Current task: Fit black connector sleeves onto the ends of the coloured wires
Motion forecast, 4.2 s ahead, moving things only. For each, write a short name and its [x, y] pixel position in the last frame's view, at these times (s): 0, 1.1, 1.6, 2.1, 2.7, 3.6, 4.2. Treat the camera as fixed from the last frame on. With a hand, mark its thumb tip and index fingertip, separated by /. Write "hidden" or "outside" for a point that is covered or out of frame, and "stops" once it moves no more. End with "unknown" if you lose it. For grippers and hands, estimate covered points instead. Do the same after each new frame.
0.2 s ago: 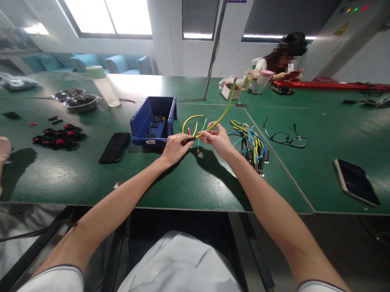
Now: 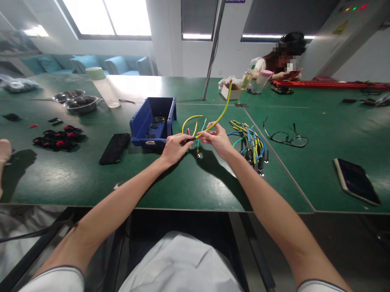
long yellow-green wire: [223, 114] [223, 118] [222, 117] [222, 118] [222, 117] [221, 118] [214, 122]
black connector sleeve: [191, 140] [191, 139] [191, 140] [192, 139] [192, 138] [193, 139] [198, 142]

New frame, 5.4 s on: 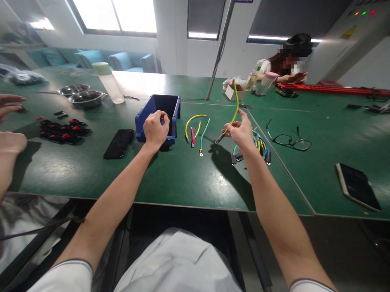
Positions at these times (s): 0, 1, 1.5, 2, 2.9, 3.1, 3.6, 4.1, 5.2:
long yellow-green wire: [236, 112] [249, 108] [244, 120] [244, 127] [246, 129] hidden hidden hidden hidden
left hand: [166, 117]/[167, 118] [168, 129]/[167, 130] [169, 128]/[167, 128] [169, 132]/[167, 133] [165, 128]/[162, 131] [163, 130]/[165, 132] [163, 132]/[166, 131] [164, 131]/[165, 133] [164, 127]/[165, 127]
right hand: [225, 125]/[235, 110] [242, 123]/[249, 105] [245, 132]/[245, 119] [247, 137]/[244, 128] [249, 139]/[250, 135] [238, 135]/[244, 131] [199, 141]/[209, 143] [200, 145]/[206, 149] [203, 143]/[205, 145]

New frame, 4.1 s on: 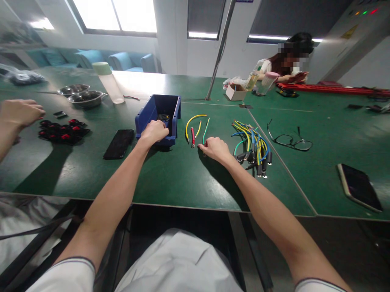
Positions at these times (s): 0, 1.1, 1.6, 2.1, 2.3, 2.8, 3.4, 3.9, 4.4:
yellow-green wire with ring terminal: [204, 135] [205, 135] [207, 134] [210, 127] [211, 127] [211, 126] [212, 126] [214, 124] [217, 124]
left hand: [165, 132]/[165, 133] [165, 128]/[165, 127] [165, 127]/[167, 124] [166, 126]/[166, 126] [166, 125]/[165, 125] [166, 127]/[169, 126] [168, 124]/[171, 121] [170, 120]/[172, 118] [171, 120]/[175, 119]
right hand: [200, 146]/[207, 150] [204, 143]/[206, 145] [201, 138]/[207, 142] [203, 135]/[209, 136] [204, 136]/[209, 136] [203, 136]/[209, 136] [204, 135]/[210, 135] [206, 133]/[208, 133] [209, 131]/[210, 131]

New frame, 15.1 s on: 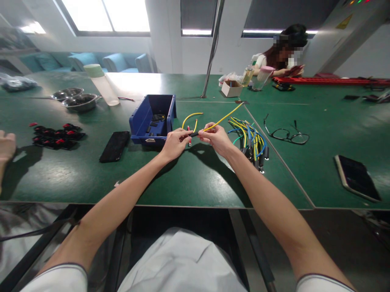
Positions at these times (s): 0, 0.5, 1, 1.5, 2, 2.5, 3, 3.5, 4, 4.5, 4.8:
yellow-green wire with ring terminal: [221, 120] [220, 120] [221, 120] [221, 119] [221, 120] [221, 119] [222, 117] [222, 116] [220, 115] [229, 104] [244, 107]
black connector sleeve: [193, 134] [193, 133] [193, 134] [192, 135] [192, 133] [193, 134] [194, 134] [194, 135] [196, 135] [210, 136] [232, 140]
right hand: [200, 133]/[206, 129] [201, 125]/[206, 127] [201, 128]/[205, 128] [200, 128]/[204, 129] [201, 126]/[205, 128] [201, 127]/[205, 129] [201, 127]/[206, 128] [199, 126]/[205, 128] [202, 126]/[207, 124] [215, 120]/[221, 111] [234, 123]/[238, 117]

